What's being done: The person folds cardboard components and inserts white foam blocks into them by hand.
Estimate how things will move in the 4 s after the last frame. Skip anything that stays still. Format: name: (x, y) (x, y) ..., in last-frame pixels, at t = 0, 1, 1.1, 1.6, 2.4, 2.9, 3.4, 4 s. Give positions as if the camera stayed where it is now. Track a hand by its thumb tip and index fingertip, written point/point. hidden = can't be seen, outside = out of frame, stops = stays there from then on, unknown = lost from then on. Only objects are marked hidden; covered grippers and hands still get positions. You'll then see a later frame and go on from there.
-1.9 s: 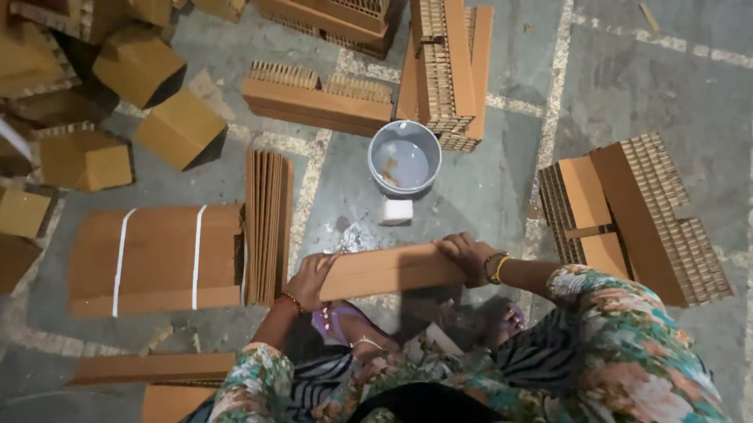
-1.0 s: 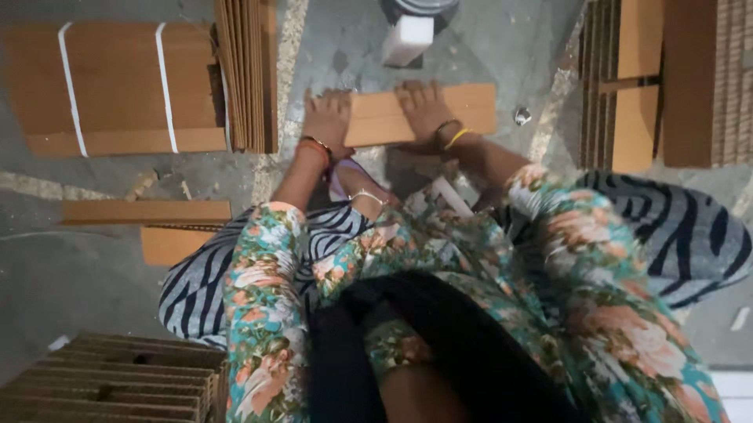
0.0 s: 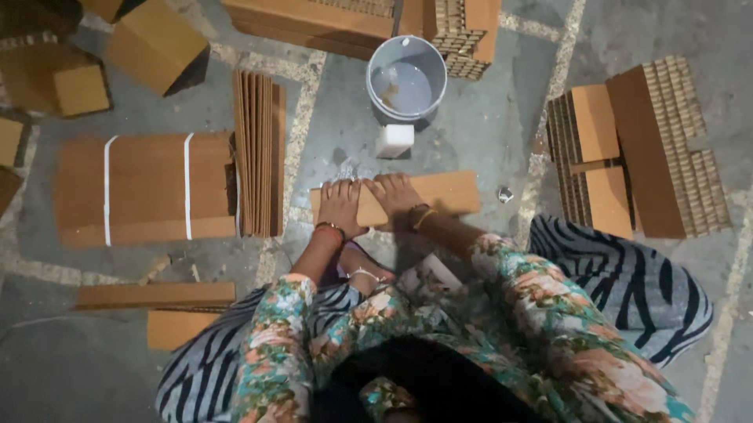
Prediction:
left hand: (365, 229)/(356, 181) (359, 227)/(345, 186) (359, 225)/(344, 184) (356, 226)/(340, 179) (366, 232)/(359, 185) (366, 224)/(356, 179) (325, 240)/(318, 190) (322, 233)/(322, 195)
right hand: (377, 230)/(368, 180) (451, 223)/(444, 172) (451, 223)/(444, 173) (441, 213)/(440, 169) (379, 234)/(375, 188) (372, 223)/(369, 178) (461, 221)/(451, 173) (469, 214)/(454, 178)

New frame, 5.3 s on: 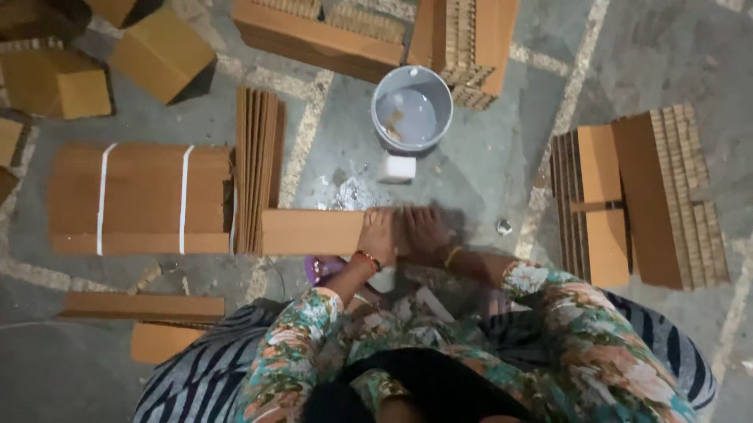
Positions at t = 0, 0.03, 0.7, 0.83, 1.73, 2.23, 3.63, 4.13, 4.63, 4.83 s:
cardboard-covered honeycomb block: (351, 231) (350, 232) (350, 226) (386, 223) (384, 234) (371, 225) (386, 220) (386, 232) (387, 225) (389, 224)
left hand: (396, 245)/(395, 210) (395, 246)/(395, 210) (372, 246)/(375, 212) (331, 257)/(327, 211) (326, 262)/(318, 219) (319, 264)/(307, 215) (343, 252)/(341, 204) (325, 257)/(325, 217) (323, 252)/(326, 210) (316, 247)/(329, 211)
right hand: (398, 257)/(406, 210) (398, 257)/(405, 210) (405, 252)/(408, 206) (435, 250)/(432, 203) (454, 250)/(439, 206) (430, 253)/(425, 201) (405, 252)/(390, 204) (462, 245)/(435, 209) (459, 245)/(435, 201) (453, 248)/(436, 206)

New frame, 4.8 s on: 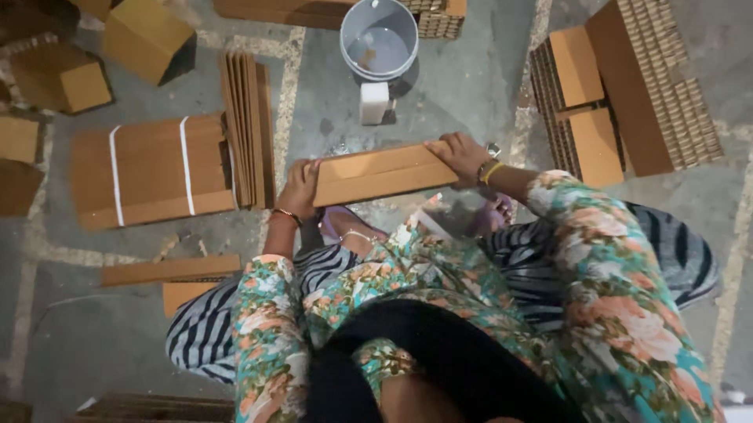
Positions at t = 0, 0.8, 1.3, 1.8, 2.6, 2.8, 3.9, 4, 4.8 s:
cardboard-covered honeycomb block: (384, 172) outside (520, 17) outside (465, 20) stops
white foam block: (374, 102) (374, 102) (374, 102) (374, 102) (374, 102) (374, 102) (374, 102) (374, 102) (360, 118)
left hand: (311, 198)/(318, 159) (314, 226)/(310, 211) (316, 218)/(314, 200) (324, 216)/(322, 198) (326, 214)/(324, 203) (302, 204)/(303, 197) (275, 189)/(274, 183) (268, 180)/(268, 177) (299, 194)/(287, 212)
right hand: (447, 184)/(424, 141) outside (509, 75)/(517, 68) (500, 63)/(516, 62) (435, 97)/(429, 98) (338, 162)/(334, 156) (294, 166)/(279, 157) (291, 170)/(274, 161) (372, 132)/(350, 121)

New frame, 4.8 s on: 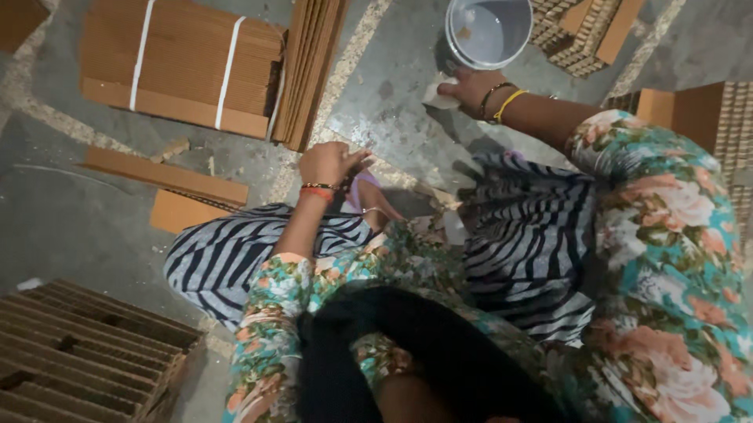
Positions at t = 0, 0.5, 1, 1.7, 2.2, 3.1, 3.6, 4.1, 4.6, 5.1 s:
white foam block: (445, 90) (449, 91) (447, 91) (445, 87) (444, 86) (488, 42) (513, 17) outside (492, 23) outside
folded cardboard angle strip: hidden hidden hidden hidden (320, 69) (356, 68) (353, 75) (352, 72) (384, 112) (417, 172)
left hand: (367, 151)/(346, 164) (364, 164)/(365, 164) (330, 155)/(315, 134) (345, 164)/(322, 149) (353, 158)/(329, 151) (335, 150)/(336, 135) (337, 147)/(338, 132) (347, 143)/(327, 117) (371, 173)/(371, 165) (390, 182)/(406, 192)

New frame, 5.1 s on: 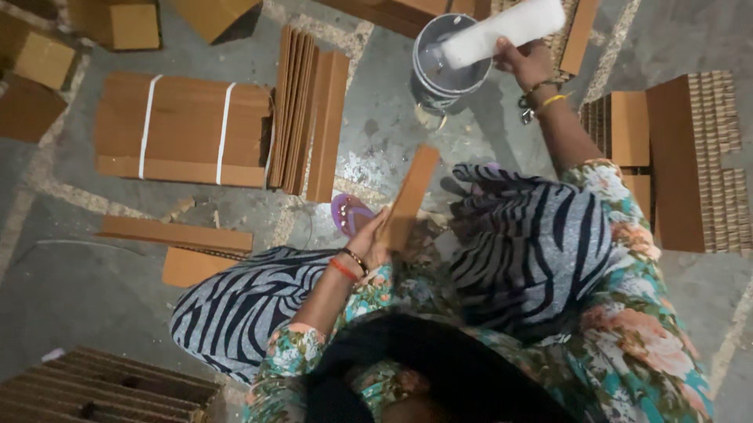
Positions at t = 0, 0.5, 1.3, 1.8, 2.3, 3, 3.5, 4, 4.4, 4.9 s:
white foam block: (504, 32) (488, 57) (517, 56) (451, 89) (378, 181) (397, 199) (416, 188) (385, 210) (388, 209) (388, 200)
folded cardboard angle strip: (408, 200) (385, 183) (373, 163) (350, 171) (328, 155) (344, 166) (343, 169) (332, 158) (335, 169) (331, 173)
left hand: (384, 212)/(401, 219) (353, 200)/(356, 183) (357, 185)/(325, 160) (342, 175)/(311, 157) (332, 168)/(305, 134) (336, 181)/(317, 144) (325, 180)/(304, 143) (346, 187)/(335, 148) (338, 196)/(332, 152) (316, 193)/(307, 151)
right hand: (500, 46)/(504, 47) (485, 78)/(493, 62) (549, 43)/(552, 43) (471, 107)/(453, 102) (372, 193)/(376, 162) (387, 187)/(377, 177) (403, 187)/(395, 175) (383, 199)/(364, 197) (388, 195)/(366, 197) (387, 188)/(375, 189)

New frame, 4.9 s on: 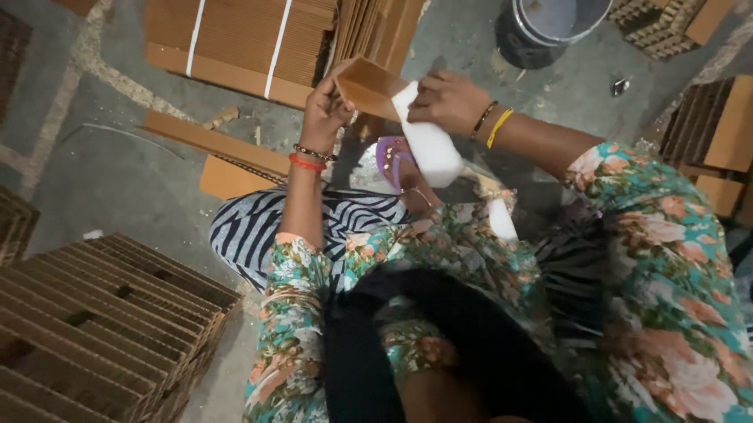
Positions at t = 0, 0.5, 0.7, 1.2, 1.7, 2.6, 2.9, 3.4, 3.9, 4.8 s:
white foam block: (426, 134) (440, 148) (466, 79) (429, 124) (428, 127) (434, 107) (455, 94) (452, 68) (459, 76) (479, 78)
folded cardboard angle strip: (372, 89) (388, 101) (383, 97) (367, 94) (368, 106) (377, 86) (380, 79) (412, 111) (405, 101) (392, 84)
left hand: (353, 105)/(350, 62) (367, 114)/(353, 70) (369, 112)/(345, 69) (386, 105)/(372, 63) (393, 115)/(380, 77) (380, 99)/(362, 54) (373, 95)/(360, 52) (382, 106)/(373, 58) (385, 121)/(381, 72) (365, 105)/(354, 64)
right hand: (427, 121)/(415, 120) (448, 133)/(443, 130) (452, 114)/(451, 97) (421, 106)/(425, 90) (417, 108)/(414, 94) (412, 96)/(413, 79) (432, 104)/(428, 82) (420, 105)/(432, 75) (430, 114)/(431, 80) (455, 98)/(466, 75)

